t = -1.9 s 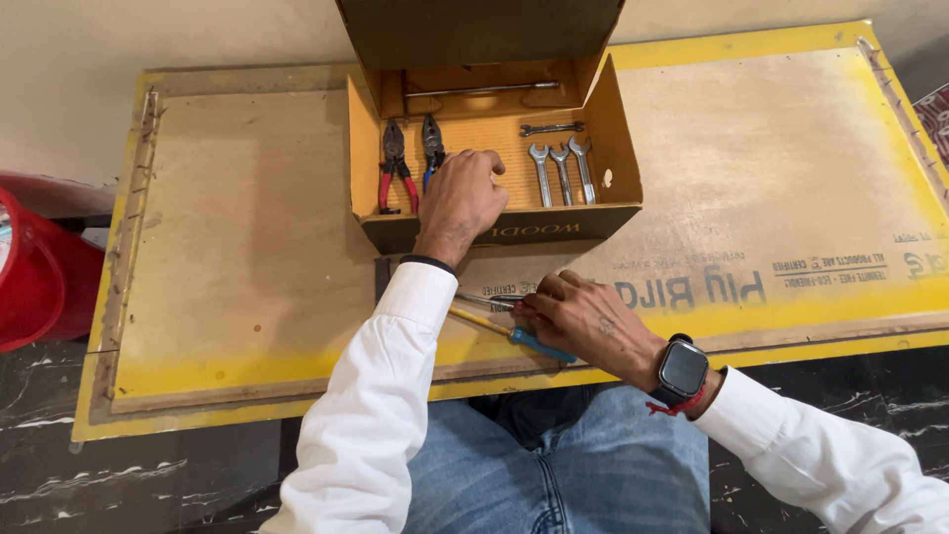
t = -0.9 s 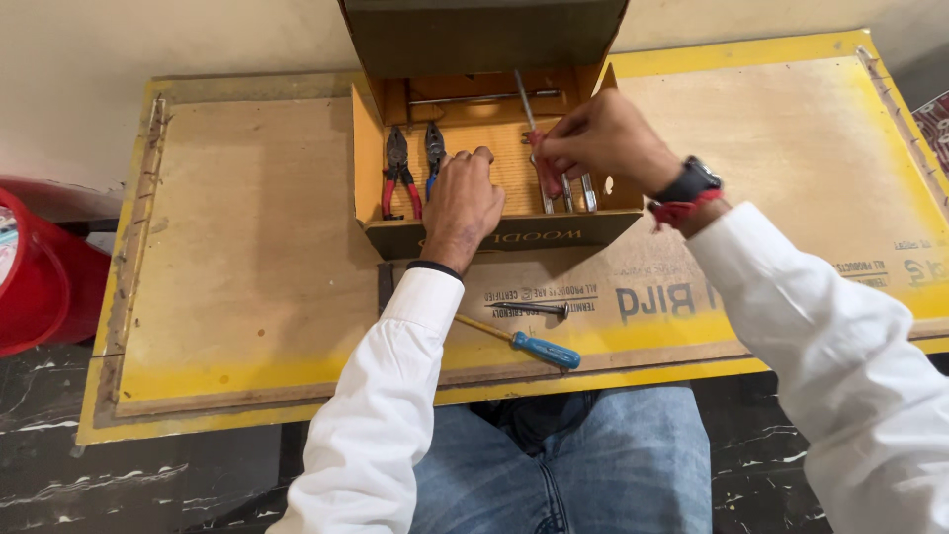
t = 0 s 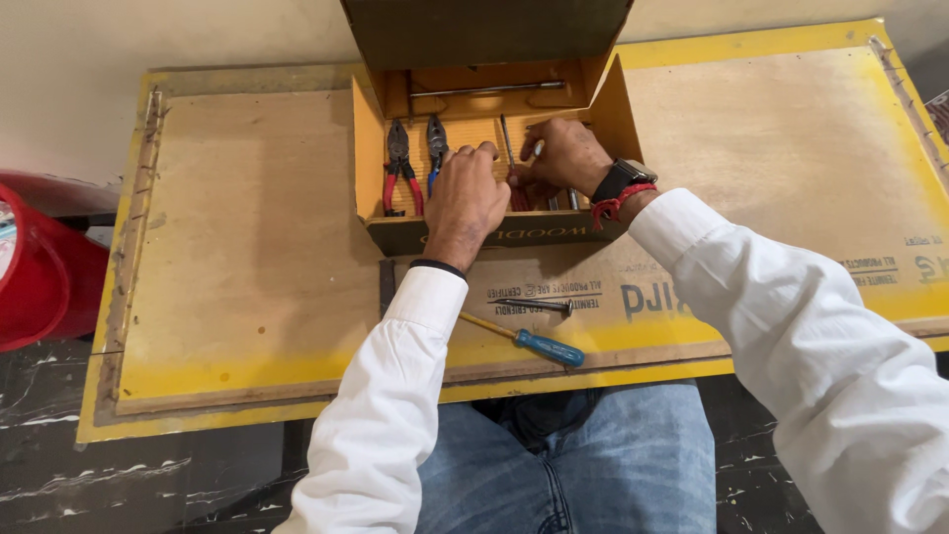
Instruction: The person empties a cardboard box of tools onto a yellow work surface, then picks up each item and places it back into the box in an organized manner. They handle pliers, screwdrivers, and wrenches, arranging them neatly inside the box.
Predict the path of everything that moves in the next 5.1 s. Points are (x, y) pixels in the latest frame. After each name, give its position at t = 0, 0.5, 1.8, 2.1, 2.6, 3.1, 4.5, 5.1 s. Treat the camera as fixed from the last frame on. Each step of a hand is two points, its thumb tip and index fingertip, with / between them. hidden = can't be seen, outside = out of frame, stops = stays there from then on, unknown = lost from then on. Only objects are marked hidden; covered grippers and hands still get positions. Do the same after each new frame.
blue-handled screwdriver with yellow shaft: (510, 334) (510, 334) (510, 334) (511, 332) (566, 335) (591, 167) (480, 155) (478, 155)
left hand: (490, 187)/(491, 155) (488, 187)/(493, 158) (494, 181)/(497, 153) (493, 183)/(495, 154) (488, 183)/(495, 151) (449, 159)/(453, 137) (436, 169)/(433, 157) (437, 170)/(435, 159)
right hand: (515, 179)/(533, 159) (520, 183)/(520, 172) (528, 345)/(528, 320) (528, 360)/(520, 322) (618, 363)/(595, 336) (622, 191)/(611, 176) (486, 183)/(483, 166) (483, 185)/(481, 172)

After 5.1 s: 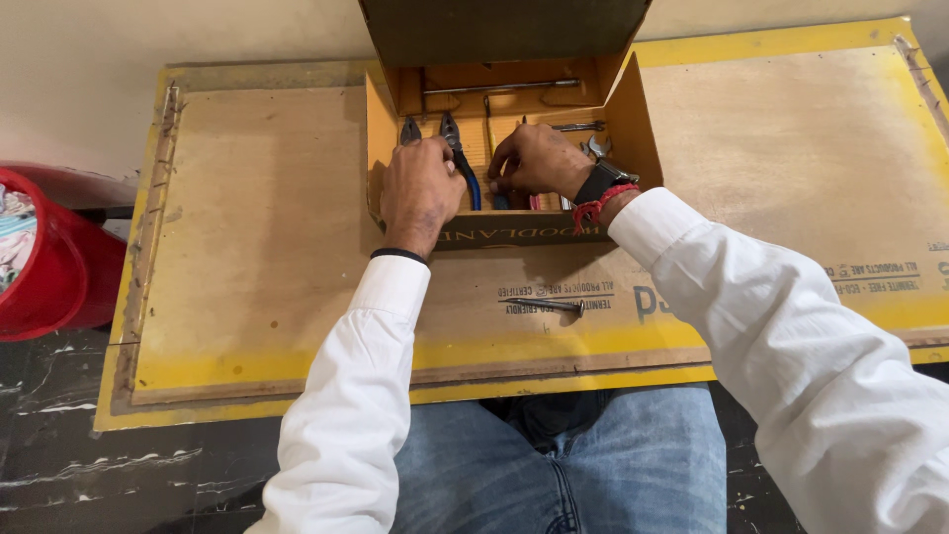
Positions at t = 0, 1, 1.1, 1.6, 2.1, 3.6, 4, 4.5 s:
large dark metal nail: (543, 304) (542, 305) (541, 305) (553, 200) (513, 139) (509, 150) stops
right hand: (496, 186)/(495, 173) (557, 320)/(553, 298) (559, 315)/(553, 298) (578, 228)/(572, 214) (516, 146)/(524, 140) (507, 159)/(515, 149) stops

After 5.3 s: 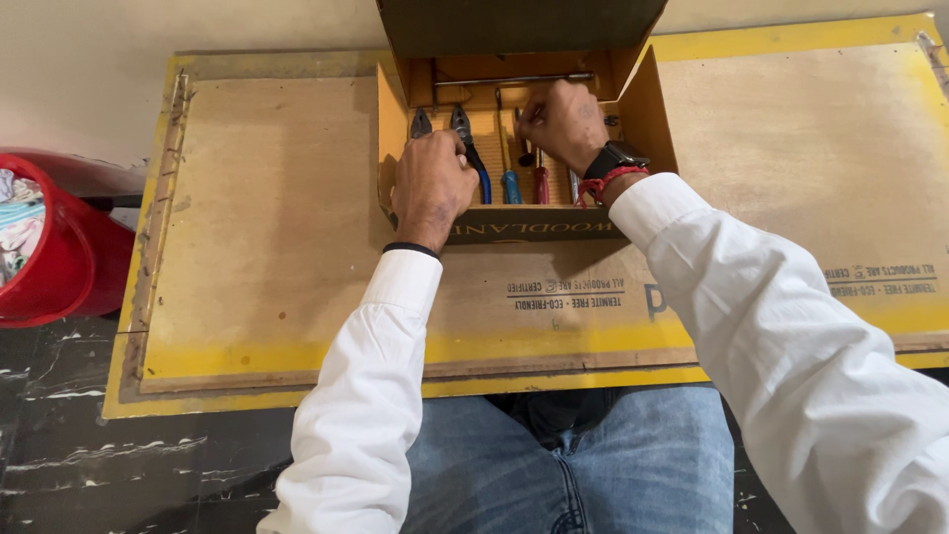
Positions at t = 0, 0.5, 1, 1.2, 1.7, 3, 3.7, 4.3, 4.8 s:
dark flat metal chisel: hidden hidden (409, 322) (409, 322) (402, 296) (488, 121) (485, 137) (487, 139) (493, 125)
left hand: (463, 163)/(462, 158) (466, 163)/(465, 150) (456, 115)/(457, 110) (423, 151)/(421, 145) (429, 296)/(392, 279) (493, 104)/(475, 112) (493, 117)/(476, 112) (495, 124)/(475, 123) (449, 123)/(443, 120)
right hand: (520, 127)/(527, 122) (556, 205)/(544, 190) (555, 237)/(559, 209) (554, 236)/(560, 209) (553, 238)/(557, 210) (560, 238)/(562, 213) (557, 238)/(557, 212) (557, 242)/(559, 217) (559, 237)/(562, 210)

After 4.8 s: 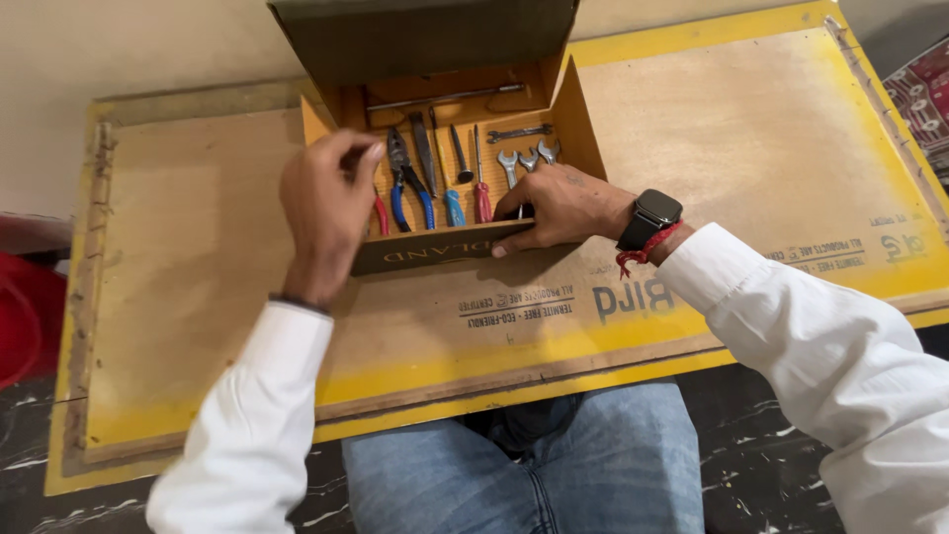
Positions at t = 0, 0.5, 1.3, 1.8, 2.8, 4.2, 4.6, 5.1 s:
red-handled pliers: (378, 208) (378, 208) (378, 208) (378, 208) (378, 208) (378, 208) (358, 163) (363, 161)
left hand: (377, 154)/(371, 150) (335, 208)/(299, 145) (346, 192)/(292, 134) (354, 202)/(301, 138) (354, 200)/(298, 139) (347, 206)/(353, 154) (373, 202)/(372, 194) (374, 198)/(366, 191)
right hand: (501, 255)/(503, 226) (501, 257)/(509, 227) (495, 263)/(505, 229) (495, 206)/(505, 219) (507, 216)/(509, 218) (506, 210)/(517, 219) (511, 209)/(520, 217) (508, 205)/(525, 218)

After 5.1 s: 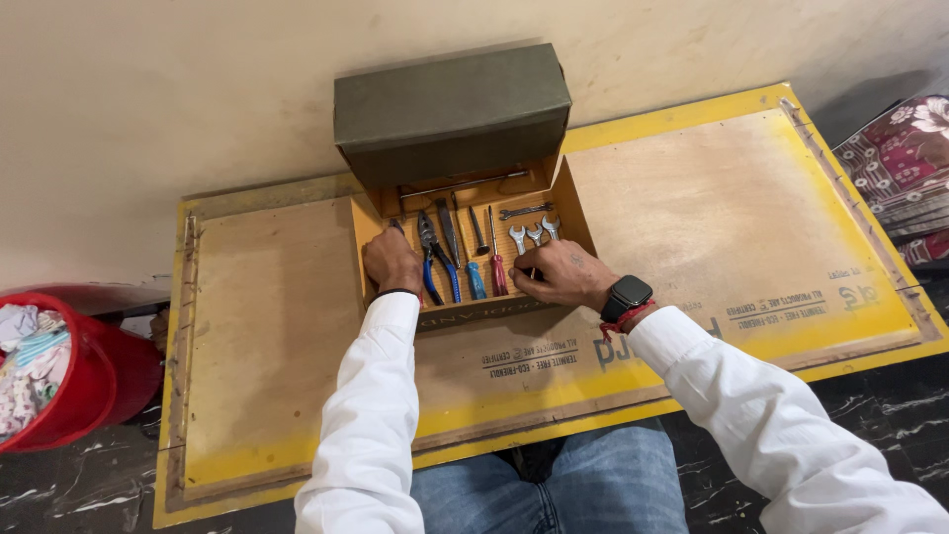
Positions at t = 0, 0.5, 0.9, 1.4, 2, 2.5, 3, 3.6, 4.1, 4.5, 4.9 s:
red-handled pliers: (397, 234) (400, 235) (395, 238) (461, 356) (480, 343) (476, 342) (477, 337) stops
left hand: (405, 260)/(398, 254) (402, 242)/(402, 251) (411, 239)/(388, 225) (479, 373)/(453, 336) (473, 360)/(484, 330) (467, 364)/(468, 347) (474, 359)/(467, 341) (433, 240)/(420, 243) (446, 248)/(422, 252) (441, 251)/(419, 255) (445, 243)/(428, 237)

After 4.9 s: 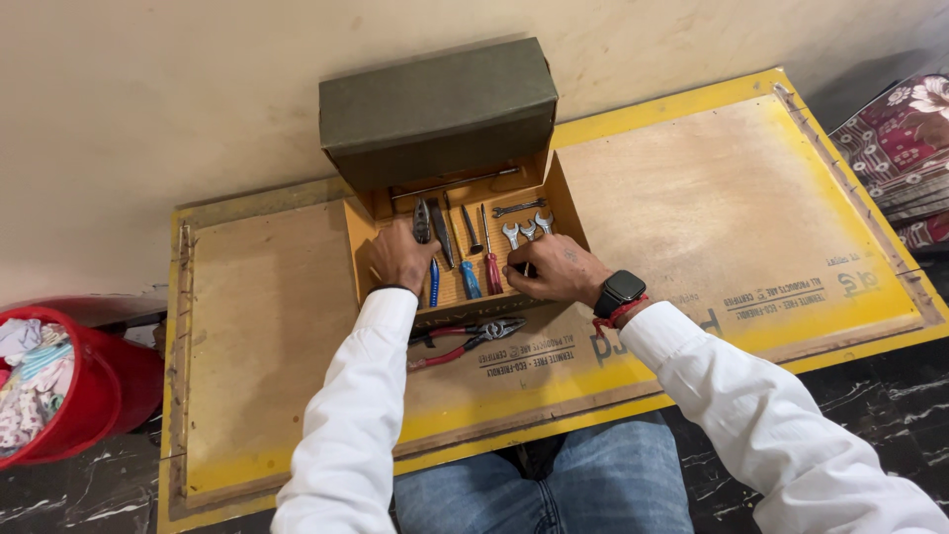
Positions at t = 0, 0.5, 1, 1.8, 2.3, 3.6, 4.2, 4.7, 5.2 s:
dark flat metal chisel: (442, 234) (442, 234) (442, 234) (442, 234) (442, 234) (437, 223) (425, 225) (432, 371) (387, 385)
blue-handled pliers: (421, 243) (434, 239) (485, 368) (481, 365) (483, 360) stops
left hand: (438, 243)/(421, 238) (445, 252)/(426, 224) (489, 386)/(492, 353) (487, 381)/(486, 365) (493, 376)/(486, 358) (448, 231)/(434, 232) (426, 238)/(415, 222) (440, 385)/(429, 367) (395, 387)/(384, 378)

